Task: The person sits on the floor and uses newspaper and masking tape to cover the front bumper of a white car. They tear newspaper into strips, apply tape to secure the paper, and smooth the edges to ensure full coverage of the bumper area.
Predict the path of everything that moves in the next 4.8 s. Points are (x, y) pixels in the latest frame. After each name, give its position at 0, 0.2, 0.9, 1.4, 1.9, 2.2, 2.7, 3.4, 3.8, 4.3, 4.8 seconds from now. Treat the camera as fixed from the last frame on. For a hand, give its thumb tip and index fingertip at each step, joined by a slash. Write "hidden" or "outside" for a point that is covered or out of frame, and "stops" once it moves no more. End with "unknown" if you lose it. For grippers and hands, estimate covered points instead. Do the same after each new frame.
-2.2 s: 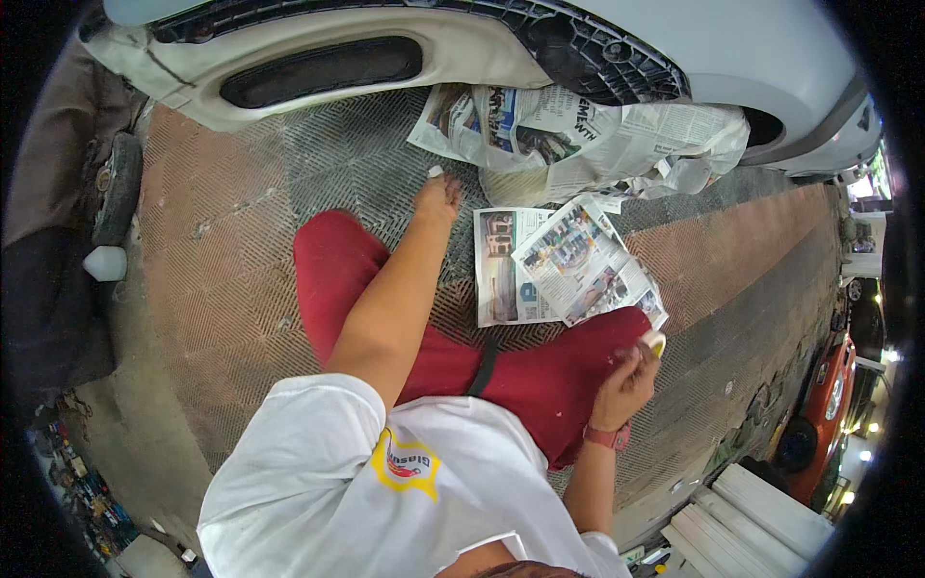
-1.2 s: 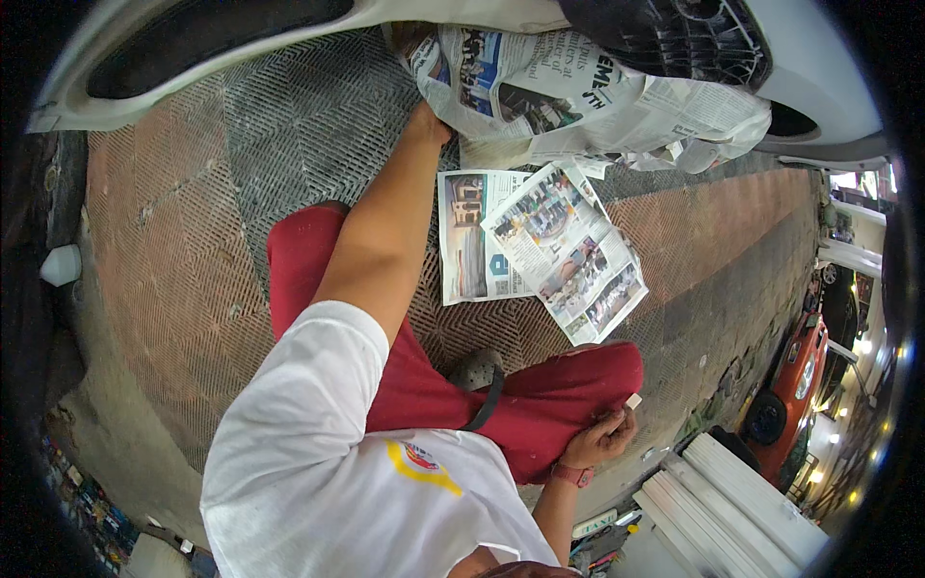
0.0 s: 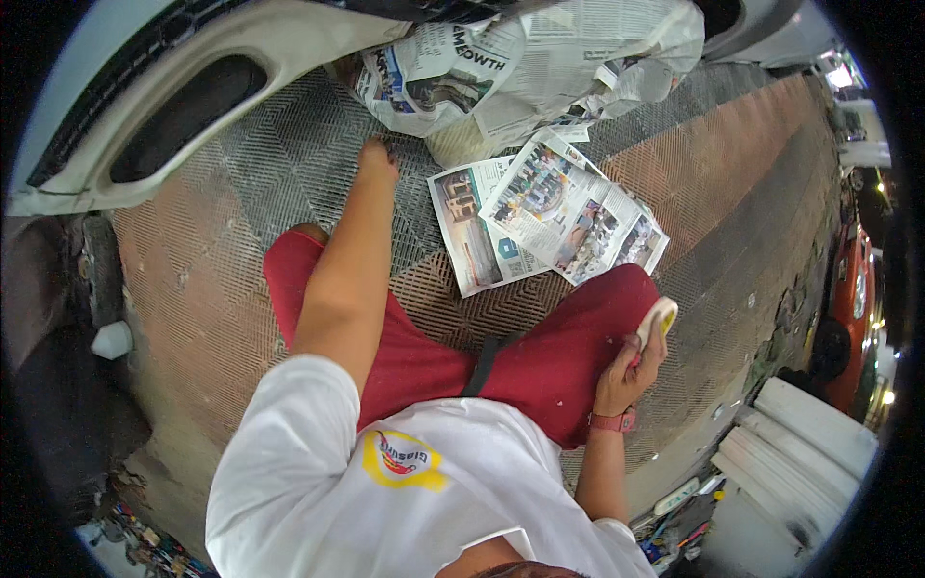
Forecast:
masking tape roll: (658, 322) (568, 261) (461, 196) (433, 152) (419, 149) (404, 172) (671, 229) (631, 324) (708, 234) (561, 294) (504, 107)
newspaper sheet: (574, 211) (574, 211) (574, 211) (574, 211) (574, 211) (574, 211) (574, 211) (567, 223) (615, 216) (530, 287) (405, 286)
left hand: (375, 136)/(381, 134) (401, 167)/(401, 156) (532, 83)/(530, 74) (509, 23)/(508, 18) (431, 138)/(451, 101) (414, 132)/(447, 101) (435, 161)/(466, 137) (416, 317)/(403, 278) (504, 278)/(503, 230) (525, 359)/(544, 268) (366, 253)/(366, 225)
right hand: (639, 337)/(661, 315) (556, 287)/(601, 245) (470, 159)/(458, 162) (443, 104)/(430, 118) (430, 107)/(418, 109) (426, 135)/(414, 137) (694, 232)/(697, 220) (609, 289)/(621, 308) (688, 227)/(692, 226) (562, 344)/(562, 333) (436, 248)/(429, 199)

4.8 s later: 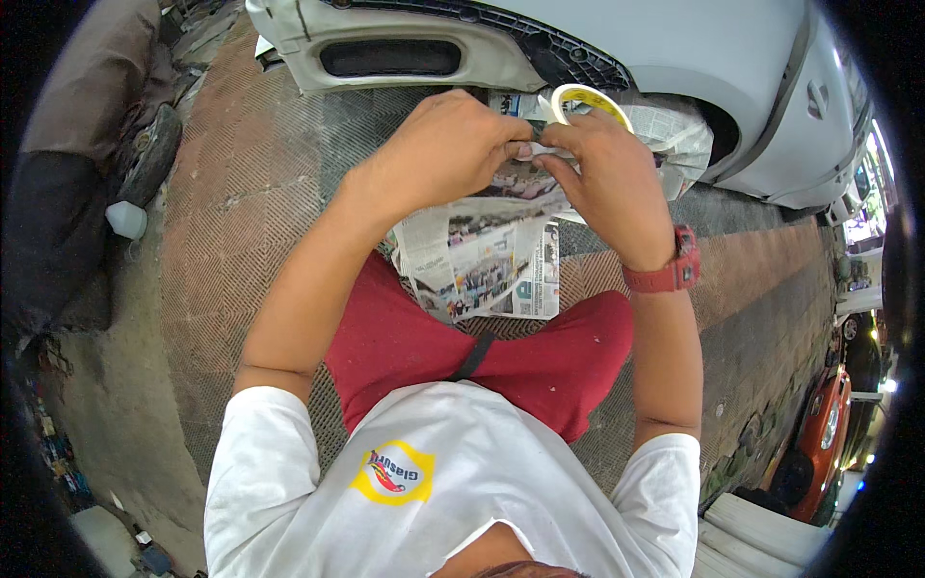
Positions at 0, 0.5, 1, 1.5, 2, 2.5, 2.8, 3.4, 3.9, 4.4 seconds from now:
masking tape roll: (591, 114) (573, 116) (619, 155) (644, 233) (653, 275) (491, 234) (543, 253) hidden hidden (503, 284)
newspaper sheet: (477, 231) (455, 201) (521, 174) (635, 284) (569, 265) (478, 261) (504, 278) (663, 256) (572, 237) (468, 210)
wide torn newspaper strip: hidden hidden (417, 185) (421, 220) (444, 251) (429, 219) (339, 195) (477, 282) hidden hidden
left hand: (515, 150)/(517, 143) (494, 123)/(485, 124) (402, 108)/(391, 116) (340, 166)/(332, 172) (395, 179)/(387, 172) (391, 124)/(388, 108) (178, 55)/(164, 57) (431, 253)/(421, 254) (452, 197)/(442, 189) (384, 167)/(396, 146)
right hand: (545, 164)/(550, 141) (519, 163)/(525, 148) (595, 188)/(596, 176) (740, 362)/(736, 363) (631, 274)/(642, 264) (468, 261)/(463, 236) (533, 246)/(533, 251) (682, 280)/(679, 273) (625, 249)/(620, 231) (502, 261)/(519, 252)

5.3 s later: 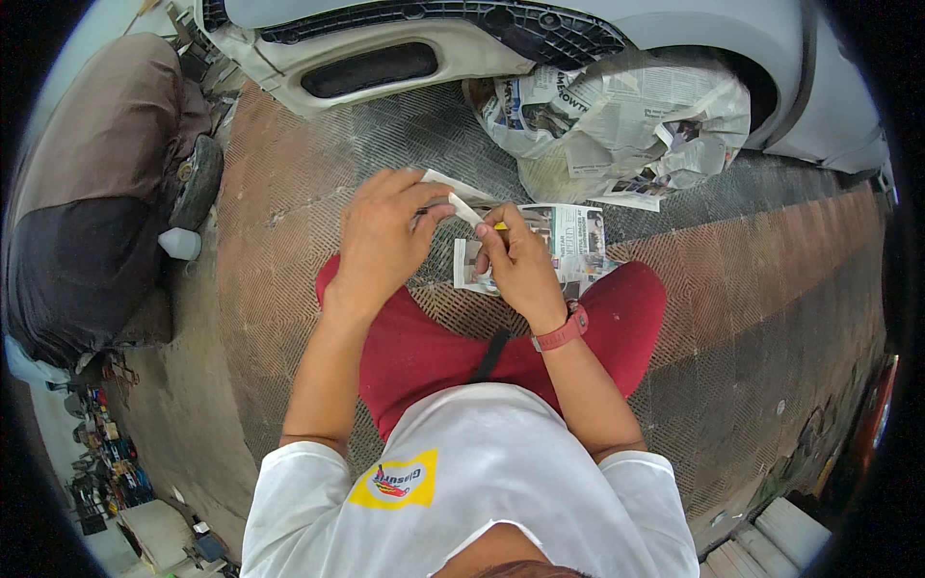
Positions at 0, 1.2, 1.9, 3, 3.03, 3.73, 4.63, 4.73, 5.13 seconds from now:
masking tape roll: (493, 231) (558, 152) (509, 113) hidden hidden (724, 266) (615, 185) (619, 172) (655, 171)
newspaper sheet: (462, 202) (464, 201) (438, 233) (663, 276) (669, 281) (683, 222) (529, 225) (521, 228) (499, 201)
narrow torn newspaper strip: hidden hidden hidden (417, 212) (415, 207) (483, 245) (472, 279) stops
left hand: (443, 211)/(442, 193) (406, 175)/(406, 161) (433, 155)/(433, 161) (282, 183)/(283, 190) (280, 183)/(279, 189) (524, 281)/(522, 241) (504, 234)/(510, 226) (481, 241)/(490, 230) (381, 204)/(386, 199)
right hand: (482, 228)/(487, 233) (507, 176)/(518, 150) (470, 190)/(467, 170) (777, 321)/(775, 317) (777, 326)/(775, 322) (747, 247)/(750, 236) (546, 233)/(546, 199) (562, 219)/(568, 201) (603, 193)/(612, 174)

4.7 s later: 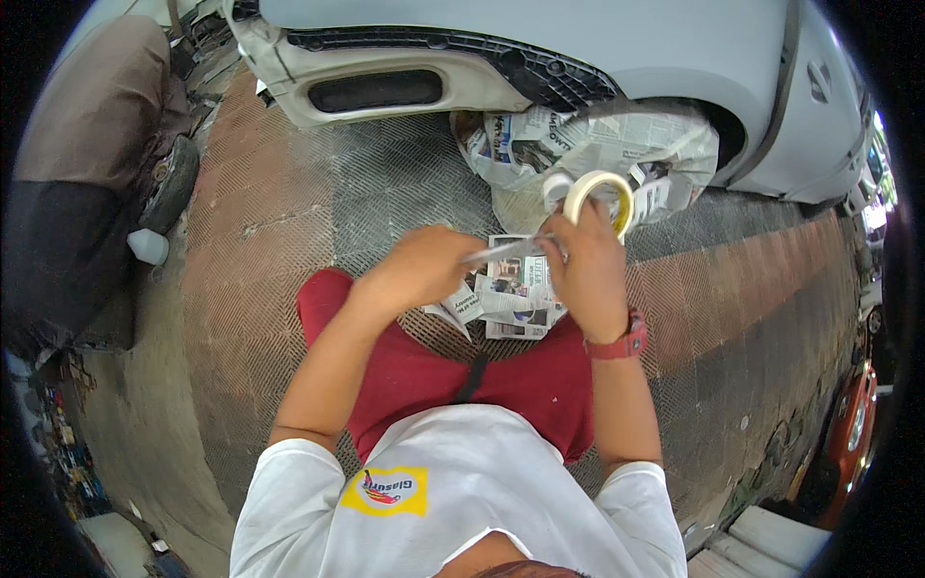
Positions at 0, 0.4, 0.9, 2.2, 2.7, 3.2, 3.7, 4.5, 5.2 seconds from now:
masking tape roll: (598, 204) (627, 204) (505, 242) (503, 285) (443, 284) (443, 265) hidden hidden (491, 294)
newspaper sheet: (506, 251) (485, 226) (467, 238) (446, 221) (409, 211) (397, 203) (362, 216) (391, 277) (404, 271)
left hand: (468, 262)/(475, 253) (377, 221)/(380, 216) (441, 205)/(454, 191) (421, 139)/(412, 146) (416, 126)/(395, 132) (416, 131)/(398, 137) (293, 112)/(290, 85) (344, 229)/(342, 221) (386, 245)/(392, 232)
right hand: (545, 244)/(552, 228) (579, 223)/(587, 206) (510, 250)/(501, 219) (495, 290)/(501, 259) (444, 258)/(447, 236) (439, 238)/(426, 234) (438, 250)/(430, 258) (456, 280)/(454, 297) (478, 317)/(470, 299)

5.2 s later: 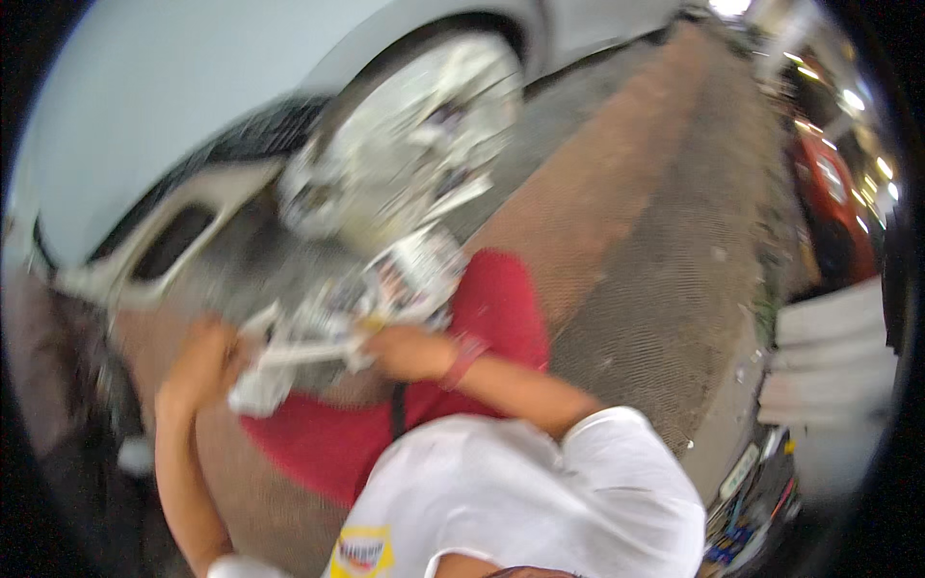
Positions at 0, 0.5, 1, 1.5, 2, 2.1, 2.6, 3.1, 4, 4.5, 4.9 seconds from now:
masking tape roll: (370, 332) (363, 332) (384, 292) (411, 244) (424, 250) (426, 251) (438, 256) (358, 211) (474, 65) (440, 52) (450, 61)
newspaper sheet: (282, 368) (266, 372) (269, 368) (307, 323) (336, 322) (347, 328) (312, 329) (353, 334) (238, 188) (210, 192) (217, 185)
left hand: (250, 361)/(248, 348) (238, 368)/(245, 355) (223, 366)/(228, 355) (249, 311)/(239, 305) (317, 295)/(312, 293) (320, 306)/(314, 302) (287, 323)/(284, 319) (319, 322)/(319, 278) (126, 249)/(117, 247) (99, 253)/(89, 255) (100, 245)/(98, 247)
right hand: (371, 359)/(357, 348) (354, 335)/(334, 306) (341, 322)/(345, 328) (371, 285)/(372, 275) (366, 280)/(359, 259) (368, 277)/(362, 253) (421, 228)/(421, 232) (336, 292)/(340, 274) (398, 87)/(417, 83) (366, 74)/(386, 70) (381, 81)/(401, 80)

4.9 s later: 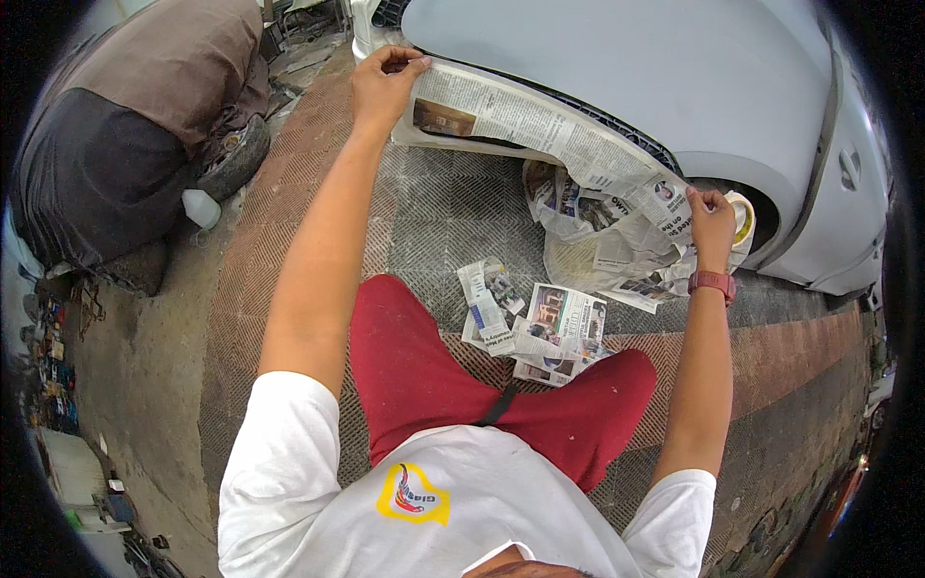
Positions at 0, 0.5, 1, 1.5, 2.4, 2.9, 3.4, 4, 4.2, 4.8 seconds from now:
newspaper sheet: (556, 136) (554, 139) (554, 135) (559, 136) (575, 137) (585, 141) (581, 140) (586, 144) (569, 141) (568, 137)
left hand: (427, 61)/(419, 59) (429, 58)/(419, 56) (423, 56)/(409, 54) (437, 63)/(411, 54) (471, 75)/(391, 49) (482, 80)/(390, 50) (472, 76)/(385, 47) (503, 123)/(502, 82) (513, 140)/(517, 94) (522, 143)/(527, 95)
right hand: (691, 189)/(698, 199) (683, 195)/(689, 208) (685, 195)/(690, 208) (689, 191)/(696, 204) (682, 176)/(689, 183) (681, 176)/(688, 183) (681, 176)/(688, 184) (684, 177)/(689, 182) (687, 179)/(692, 186) (697, 183)/(702, 191)

